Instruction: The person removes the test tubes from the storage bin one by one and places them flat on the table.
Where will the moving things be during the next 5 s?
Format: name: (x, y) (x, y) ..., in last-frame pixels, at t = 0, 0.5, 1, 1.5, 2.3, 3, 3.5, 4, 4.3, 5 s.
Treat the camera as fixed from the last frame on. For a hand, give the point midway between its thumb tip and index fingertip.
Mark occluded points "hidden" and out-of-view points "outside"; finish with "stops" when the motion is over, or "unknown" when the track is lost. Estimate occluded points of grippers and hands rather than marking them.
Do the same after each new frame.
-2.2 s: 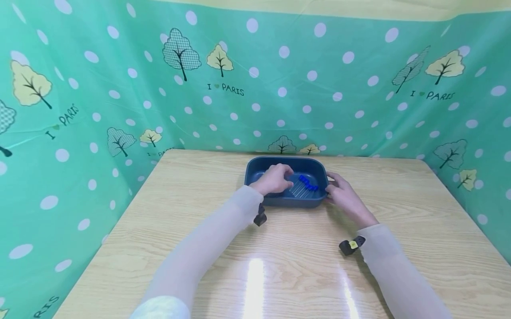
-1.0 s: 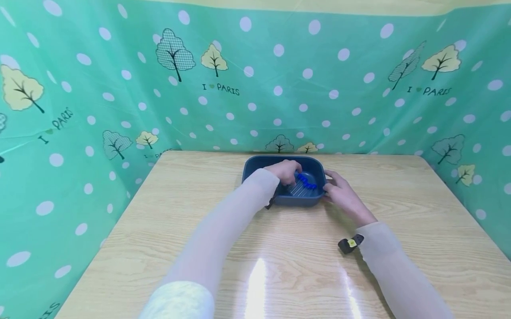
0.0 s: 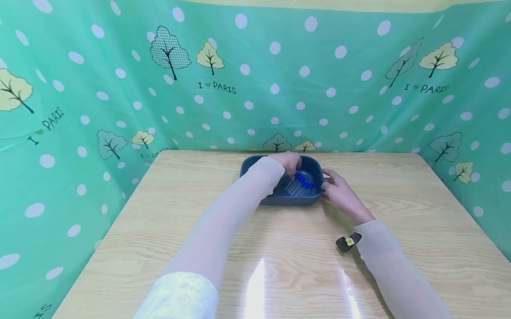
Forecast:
clear test tube with blue cap: (293, 181) hidden hidden hidden (296, 182) (294, 181) (294, 181) (294, 179) (291, 177) (282, 177)

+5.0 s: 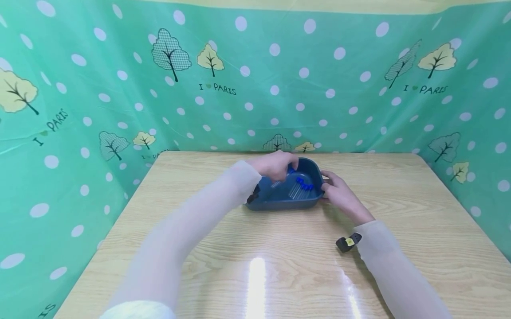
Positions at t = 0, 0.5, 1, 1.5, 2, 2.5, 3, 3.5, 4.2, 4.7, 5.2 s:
clear test tube with blue cap: (282, 177) (275, 182) (265, 184) (249, 181) (234, 180) (230, 181) (229, 185) (229, 189) (229, 193) stops
left hand: (287, 174) (279, 178) (268, 179) (252, 176) (236, 175) (229, 177) (229, 181) (228, 186) (228, 190) stops

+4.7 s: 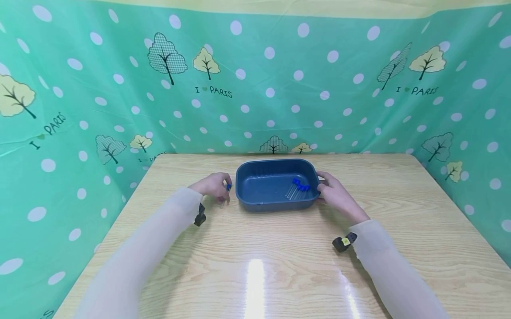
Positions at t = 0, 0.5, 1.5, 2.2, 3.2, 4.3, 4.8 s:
left hand: (225, 193) (226, 191) (226, 190) (226, 186) (235, 173) (261, 176) (271, 180)

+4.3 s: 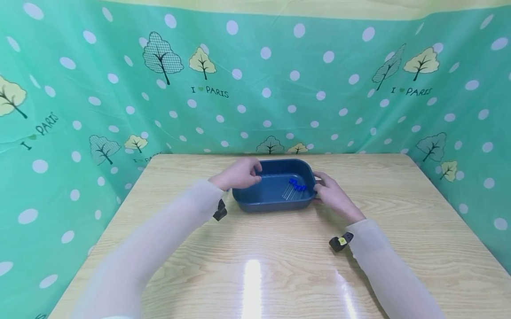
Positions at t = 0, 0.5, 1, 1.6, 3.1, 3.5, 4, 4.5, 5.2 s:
left hand: (258, 176) (268, 180) (275, 185) (282, 186) (288, 185) (288, 184) stops

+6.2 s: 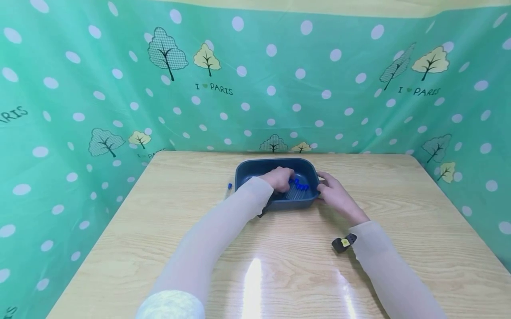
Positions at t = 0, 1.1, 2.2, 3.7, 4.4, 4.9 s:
clear test tube with blue cap: (289, 185) (288, 184) (277, 179) (254, 179) (243, 179) (231, 180)
left hand: (288, 183) (286, 184) (278, 178) (258, 178) (244, 178) (233, 179)

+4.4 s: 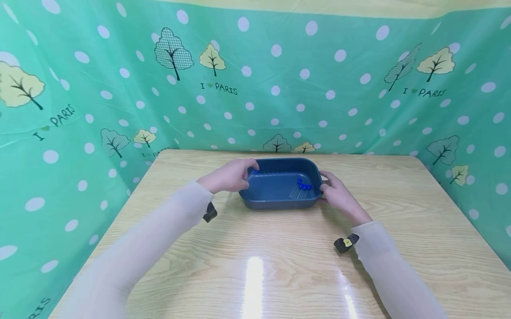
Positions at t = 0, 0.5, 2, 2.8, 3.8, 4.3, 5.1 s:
clear test tube with blue cap: (247, 178) (235, 179) (223, 190) (223, 192) stops
left hand: (248, 177) (237, 178) (223, 186) stops

